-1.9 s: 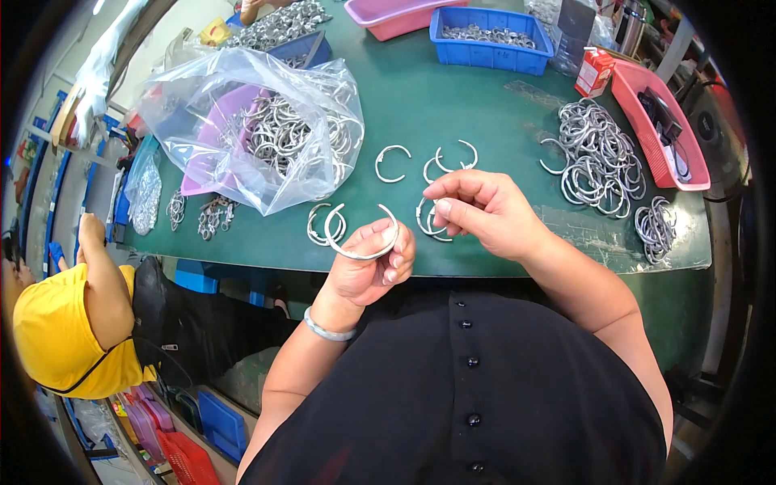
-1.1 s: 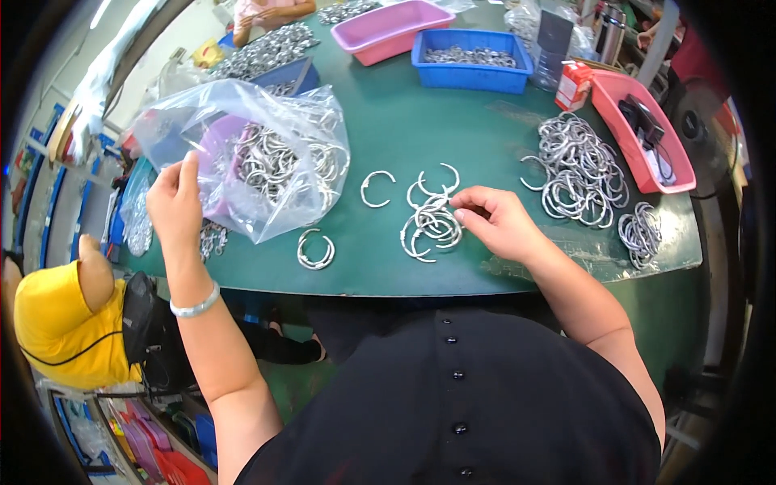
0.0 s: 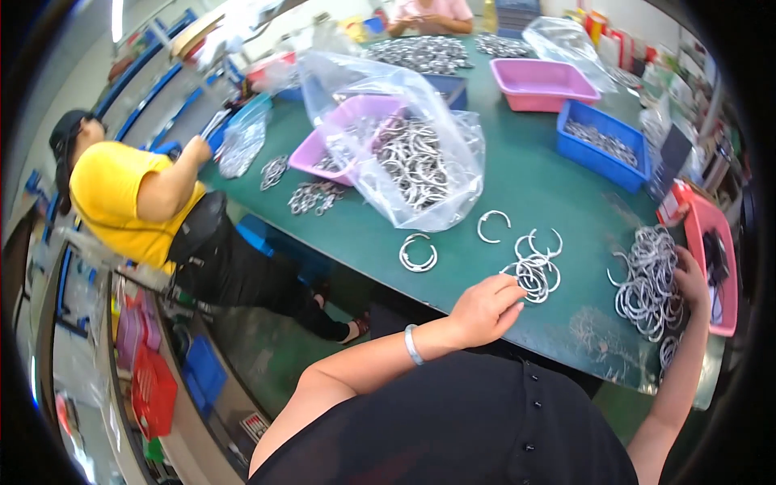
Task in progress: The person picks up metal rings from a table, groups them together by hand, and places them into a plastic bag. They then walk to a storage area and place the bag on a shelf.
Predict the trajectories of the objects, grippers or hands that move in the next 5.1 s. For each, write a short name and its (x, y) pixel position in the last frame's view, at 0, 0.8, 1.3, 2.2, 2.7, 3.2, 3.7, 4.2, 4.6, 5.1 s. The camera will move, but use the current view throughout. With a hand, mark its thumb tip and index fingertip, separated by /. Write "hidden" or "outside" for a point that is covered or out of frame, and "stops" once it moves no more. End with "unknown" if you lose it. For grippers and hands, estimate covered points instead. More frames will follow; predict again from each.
bunch of silver metal rings: (654, 261) (651, 257) (649, 252) (659, 245) (658, 244) (669, 227) (653, 222) (667, 221) (685, 209) (683, 197)
left hand: (519, 305)/(524, 293) (498, 297)/(504, 289) (482, 294)/(491, 288) (645, 277)/(640, 212) (635, 243)/(637, 220) (650, 221)/(656, 217) (659, 172)/(670, 212) (680, 184)/(684, 198) (700, 175)/(700, 182) (693, 174)/(692, 174)
right hand: (674, 275)/(673, 247) (672, 278)/(668, 245) (669, 267)/(667, 244) (679, 247)/(675, 225) (679, 236)/(680, 216) (693, 210)/(689, 198) (658, 224)/(660, 205) (691, 231)/(691, 186) (707, 217)/(721, 169) (721, 216)/(721, 181)

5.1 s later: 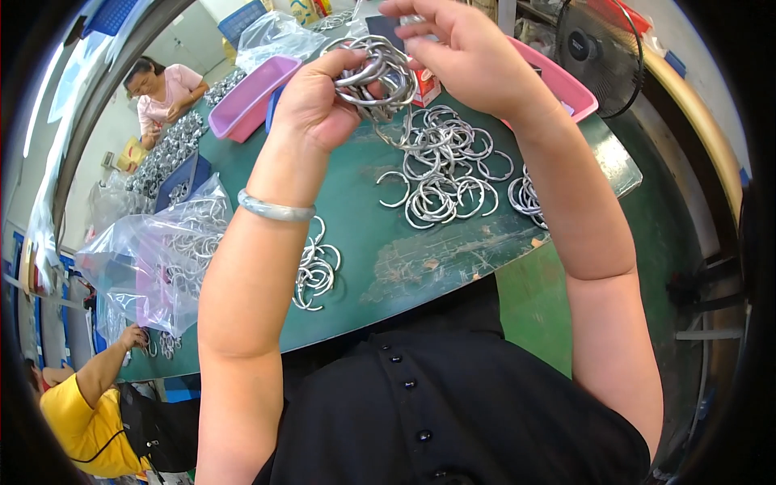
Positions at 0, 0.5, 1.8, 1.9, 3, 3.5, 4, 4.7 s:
bunch of silver metal rings: (373, 76) (375, 88) (386, 191) (396, 189) (429, 179) (422, 179) stops
left hand: (353, 49)/(360, 49) (355, 62)/(362, 61) (365, 189)/(359, 167) (373, 184)/(368, 163) (421, 157)/(391, 155) (396, 166)/(370, 156) (349, 275)/(329, 243) (253, 333)/(234, 322)
right hand: (415, 43)/(386, 15) (423, 124)/(402, 138) (410, 201)/(400, 205) (418, 195)/(408, 199) (436, 186)/(436, 157) (440, 193)/(438, 164) (440, 200)/(435, 181) (398, 222)/(385, 212)

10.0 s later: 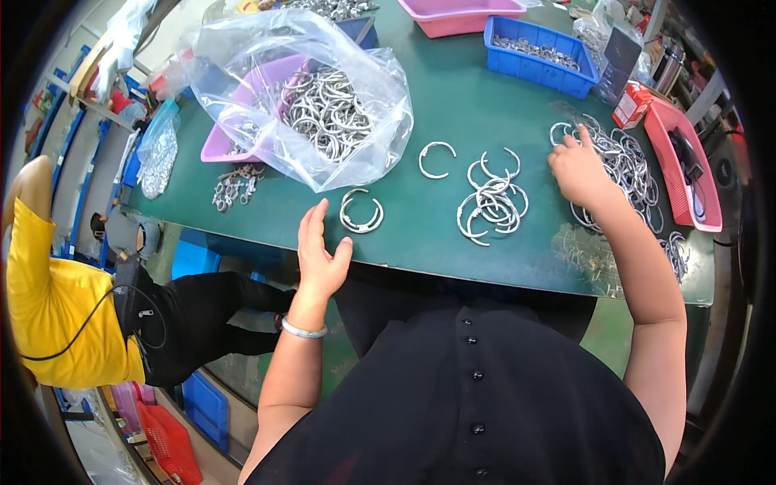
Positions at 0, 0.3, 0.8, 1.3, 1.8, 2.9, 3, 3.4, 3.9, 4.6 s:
nested silver metal rings: (360, 211) (360, 211) (365, 214) (364, 219) (418, 206) hidden hidden hidden hidden hidden
open silver metal ring: (436, 160) (436, 160) (436, 160) (436, 160) (436, 160) (454, 182) (455, 186) (455, 197) (460, 203) (461, 204)
left hand: (344, 239)/(324, 202) (345, 233)/(334, 207) (350, 210)/(343, 210) (349, 215)/(345, 201) (382, 193)/(382, 187) (424, 172)/(433, 174) (423, 175)/(432, 177) (423, 180)/(433, 184) (433, 183)/(444, 188) (440, 178)/(448, 184)
right hand: (560, 169)/(559, 169) (504, 183)/(502, 172) (383, 213)/(389, 204) (378, 245)/(374, 228) (445, 217)/(441, 210) (491, 183)/(477, 179) (492, 183)/(478, 186) (492, 189)/(480, 195) (491, 196)/(478, 202) (486, 205)/(479, 212)

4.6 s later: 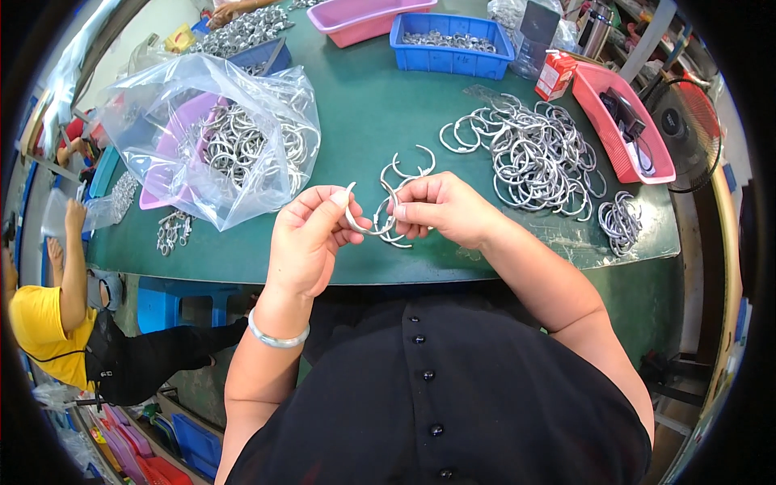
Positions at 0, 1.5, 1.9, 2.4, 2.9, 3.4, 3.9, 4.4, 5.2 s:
open silver metal ring: (371, 212) (369, 223) (378, 220) (398, 226) (377, 219) (375, 220) (374, 219) (374, 222) (382, 227)
left hand: (339, 193)/(350, 197) (348, 206)/(362, 198) (345, 221)/(345, 197) (381, 250)/(375, 211) (342, 202)/(340, 179) (342, 204)/(340, 188) (340, 205)/(336, 189) (343, 213)/(329, 185) (363, 225)/(343, 187)
right hand: (397, 208)/(393, 217) (391, 247)/(394, 239) (420, 224)/(416, 215) (419, 224)/(410, 213) (413, 233)/(403, 231) (409, 235)/(402, 239) (407, 239)/(398, 243) (401, 247)/(392, 242) (400, 247)/(398, 250)

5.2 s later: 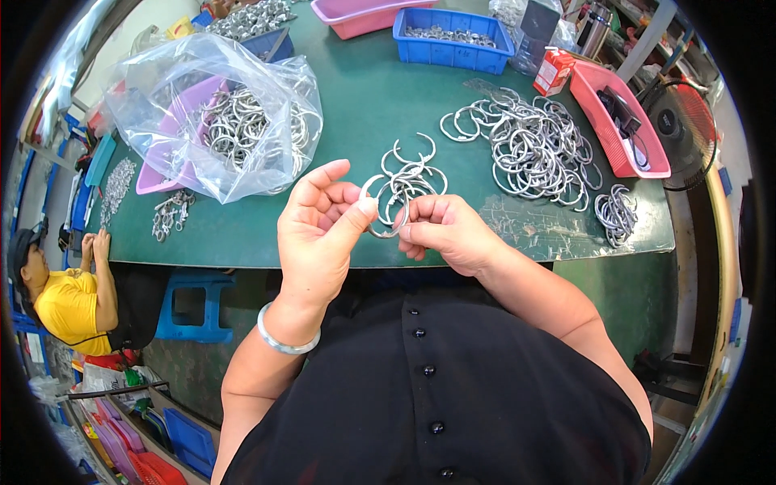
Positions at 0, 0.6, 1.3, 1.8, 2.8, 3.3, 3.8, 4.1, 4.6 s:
open silver metal ring: (384, 207) (177, 91) hidden hidden hidden hidden hidden hidden hidden
open silver metal ring: (415, 149) (415, 149) (414, 151) (420, 166) (399, 163) (388, 156) (376, 142) (382, 209) (365, 197)
left hand: (367, 201)/(348, 164) (169, 98)/(143, 78) (333, 229)/(332, 216) (349, 225)/(347, 212) (350, 223)/(348, 211) (347, 219)/(343, 202) (343, 219)/(338, 201) (347, 205)/(352, 193) (340, 197)/(351, 199)
right hand: (401, 228)/(400, 231) (437, 174)/(430, 173) (422, 172)/(418, 165) (430, 158)/(431, 163) (423, 157)/(417, 161) (406, 159)/(403, 158) (402, 143)/(396, 146) (399, 190)/(399, 187) (405, 167)/(397, 170)

